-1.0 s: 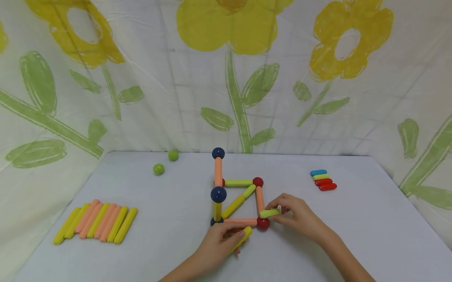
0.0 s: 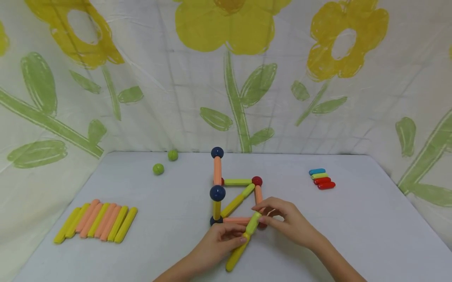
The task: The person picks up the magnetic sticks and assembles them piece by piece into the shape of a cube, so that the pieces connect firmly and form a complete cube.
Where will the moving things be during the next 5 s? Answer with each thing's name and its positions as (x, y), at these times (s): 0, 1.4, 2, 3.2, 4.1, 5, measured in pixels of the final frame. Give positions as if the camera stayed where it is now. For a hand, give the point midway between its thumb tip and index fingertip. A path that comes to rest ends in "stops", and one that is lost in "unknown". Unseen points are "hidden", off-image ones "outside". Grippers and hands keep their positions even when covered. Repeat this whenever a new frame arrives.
long yellow magnetic stick: (237, 253) (201, 194) (210, 202) (215, 192) stops
short lime magnetic stick: (253, 223) (191, 169) (201, 175) (214, 168) (214, 170) hidden
left hand: (246, 235) (194, 183) (202, 187) (211, 165) (214, 159) (197, 186)

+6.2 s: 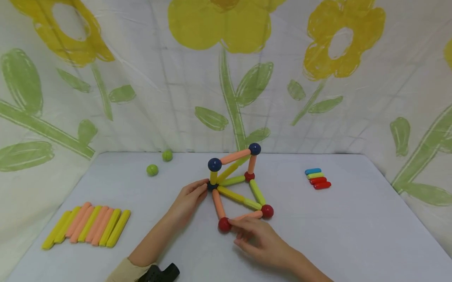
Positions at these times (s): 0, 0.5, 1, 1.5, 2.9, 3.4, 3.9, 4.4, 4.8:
long yellow magnetic stick: (119, 228) (119, 228) (119, 228) (119, 228) (126, 222) (139, 227) (143, 199) (149, 187) (162, 190)
green magnetic ball: (152, 170) (152, 170) (152, 170) (152, 170) (152, 170) (152, 170) (152, 170) (151, 169) (163, 169)
left hand: (204, 184) (213, 176) (217, 173) (216, 171) (129, 215) (142, 222) (141, 190) (145, 179) (159, 183)
right hand: (230, 231) (258, 214) (251, 216) stops

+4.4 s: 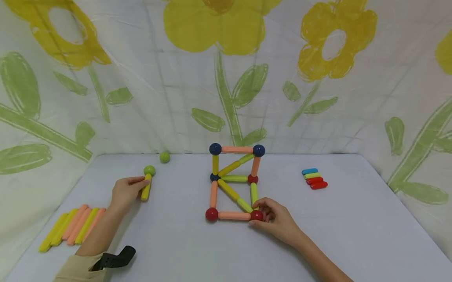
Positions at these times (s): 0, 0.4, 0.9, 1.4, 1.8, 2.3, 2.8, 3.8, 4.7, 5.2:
long yellow magnetic stick: (146, 188) (160, 191) (197, 203) (211, 202) stops
green magnetic ball: (149, 171) (161, 171) (193, 179) (211, 186) stops
long yellow magnetic stick: (107, 227) (107, 227) (107, 227) (107, 227) (107, 227) (107, 227) (114, 230) (124, 234) (150, 241) (170, 224)
left hand: (143, 180) (156, 184) (193, 193) (209, 196) (209, 199) (182, 202) (130, 215) (125, 222) (152, 230) (169, 213)

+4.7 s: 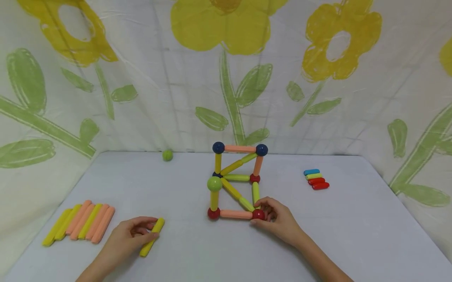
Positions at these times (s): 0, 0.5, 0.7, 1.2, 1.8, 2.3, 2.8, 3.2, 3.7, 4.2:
long yellow magnetic stick: (153, 237) (173, 221) (186, 204) (207, 174) (216, 166) stops
long pink magnetic stick: (103, 225) (103, 225) (103, 225) (103, 225) (103, 225) (103, 225) (103, 225) (103, 225) (106, 219) (108, 214)
left hand: (154, 227) (171, 210) (181, 196) (201, 170) (210, 163) (209, 161) (186, 176) (155, 194) (128, 204) (111, 209)
right hand: (250, 215) (250, 215) (250, 215) (250, 215) (250, 215) (250, 215) (254, 211) (277, 194) (303, 182) (312, 184)

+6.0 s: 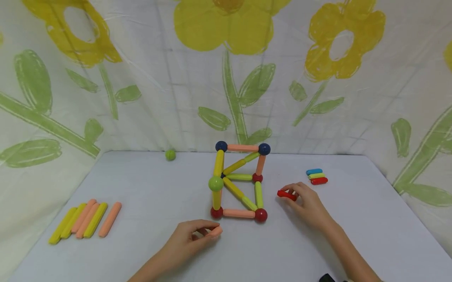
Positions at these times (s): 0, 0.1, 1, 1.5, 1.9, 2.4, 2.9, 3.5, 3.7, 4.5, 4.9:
long pink magnetic stick: (211, 235) (215, 233) (237, 229) (238, 231) (240, 231) (238, 235) (235, 224) (196, 181) (202, 187) (211, 189) hidden
short red magnetic stick: (287, 195) (285, 196) (259, 212) (263, 207) (259, 206) (256, 209) (239, 192) (184, 155) (190, 163) (210, 164) hidden
left hand: (217, 231) (220, 230) (246, 219) (247, 220) (246, 220) (246, 221) (234, 209) (190, 171) (194, 176) (208, 178) (214, 177)
right hand: (281, 196) (278, 197) (252, 214) (255, 210) (258, 203) (258, 198) (256, 211) stops

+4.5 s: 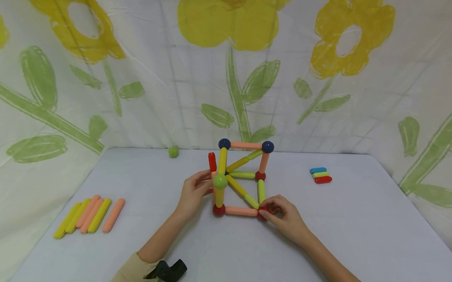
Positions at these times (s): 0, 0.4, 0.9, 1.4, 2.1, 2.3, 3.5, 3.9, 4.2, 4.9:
magnetic stick and ball cube frame: (243, 179) (243, 179) (243, 179) (243, 179) (243, 179) (243, 179) (248, 178) (252, 177) stops
long yellow magnetic stick: (237, 164) (237, 164) (237, 164) (237, 164) (237, 164) (237, 164) (264, 172) (270, 175) stops
long yellow magnetic stick: (220, 197) (220, 197) (220, 197) (220, 197) (220, 197) (220, 197) (218, 167) (224, 164) stops
green magnetic ball: (220, 182) (220, 182) (220, 182) (220, 182) (220, 182) (220, 182) (219, 153) (225, 150) stops
long yellow magnetic stick: (222, 161) (222, 161) (222, 161) (222, 161) (222, 161) (222, 161) (240, 147) (246, 147) stops
long pink magnetic stick: (214, 186) hidden hidden hidden hidden hidden (232, 166) (237, 165) stops
short red magnetic stick: (213, 162) hidden hidden hidden hidden hidden (249, 154) (254, 154) stops
left hand: (210, 176) (217, 175) (215, 160) (219, 140) (203, 155) (197, 179) (208, 173) (212, 171) (193, 176) (124, 198)
right hand: (258, 210) (257, 211) (258, 211) (258, 211) (258, 210) (257, 210) (230, 226) (233, 224) (245, 220) (273, 210)

